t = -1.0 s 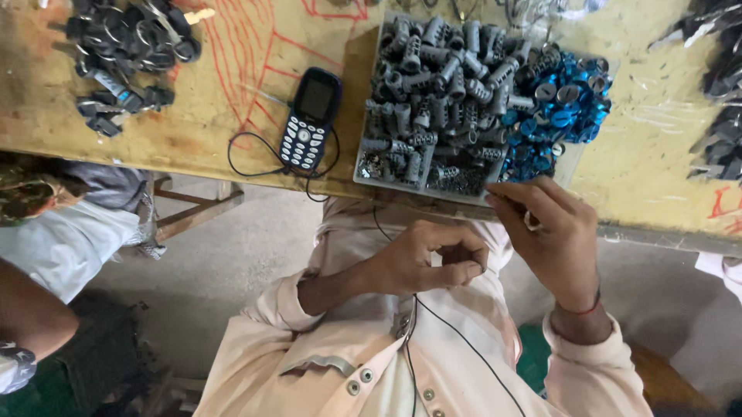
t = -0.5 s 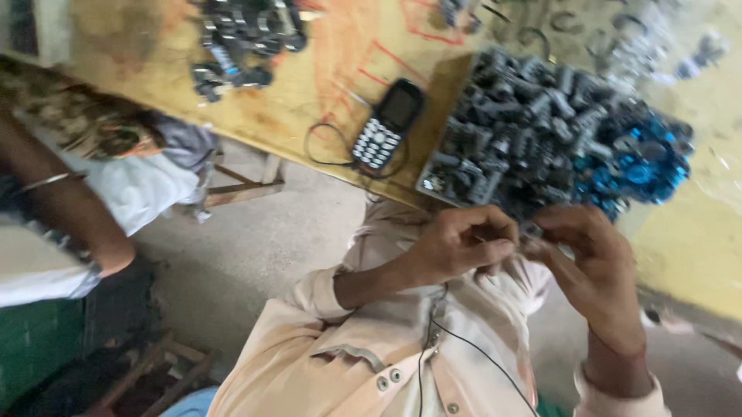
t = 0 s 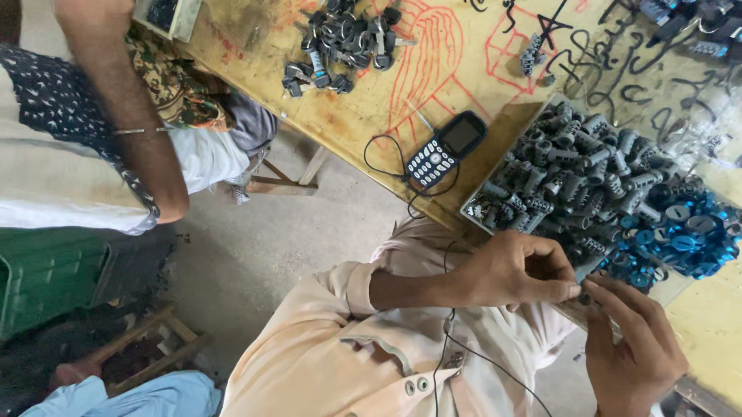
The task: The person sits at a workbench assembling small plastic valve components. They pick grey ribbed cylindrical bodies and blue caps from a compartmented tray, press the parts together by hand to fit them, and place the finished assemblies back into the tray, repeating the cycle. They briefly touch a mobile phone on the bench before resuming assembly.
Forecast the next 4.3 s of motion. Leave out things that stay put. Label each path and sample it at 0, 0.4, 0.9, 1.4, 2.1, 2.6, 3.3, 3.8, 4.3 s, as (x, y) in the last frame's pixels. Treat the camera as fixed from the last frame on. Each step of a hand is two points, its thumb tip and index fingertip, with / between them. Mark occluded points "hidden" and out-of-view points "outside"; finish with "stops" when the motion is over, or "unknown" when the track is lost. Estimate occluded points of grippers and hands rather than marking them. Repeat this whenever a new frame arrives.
grey ribbed cylinder body: (583, 297) (589, 295) (554, 303) (552, 309) hidden hidden hidden (537, 305) hidden
left hand: (572, 293)/(567, 288) (576, 294)/(569, 289) (539, 304)/(531, 300) (540, 309)/(532, 306) (500, 295)/(491, 291) (492, 286)/(485, 282) (508, 295)/(497, 290) (525, 293)/(517, 292) (528, 326)/(534, 300)
right hand: (596, 303)/(595, 289) (604, 300)/(602, 289) (577, 327)/(571, 303) (557, 326)/(568, 305) (563, 352)/(577, 322) (567, 348)/(584, 316) (545, 330)/(555, 305) (539, 316)/(559, 297) (541, 314)/(556, 297)

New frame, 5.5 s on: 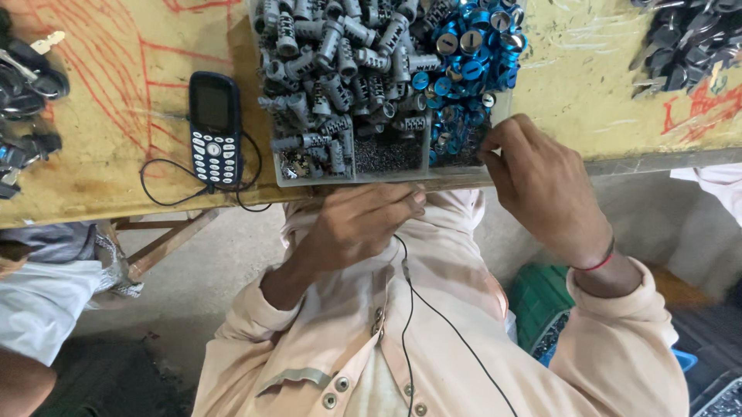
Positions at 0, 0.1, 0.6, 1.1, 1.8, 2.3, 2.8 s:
grey ribbed cylinder body: hidden hidden (422, 197) (423, 201) (428, 235) hidden hidden
blue cap: hidden (491, 145) (429, 192) (432, 198) (431, 218) (430, 234) (416, 218)
left hand: (401, 219)/(415, 200) (395, 218)/(415, 198) (417, 217)/(409, 208) (412, 219)/(412, 210) (428, 241)/(435, 219) (431, 241)/(437, 217) (412, 227)/(418, 201)
right hand: (483, 157)/(485, 144) (500, 161)/(489, 142) (445, 193)/(445, 184) (445, 196)/(441, 190) (440, 230)/(444, 193) unknown

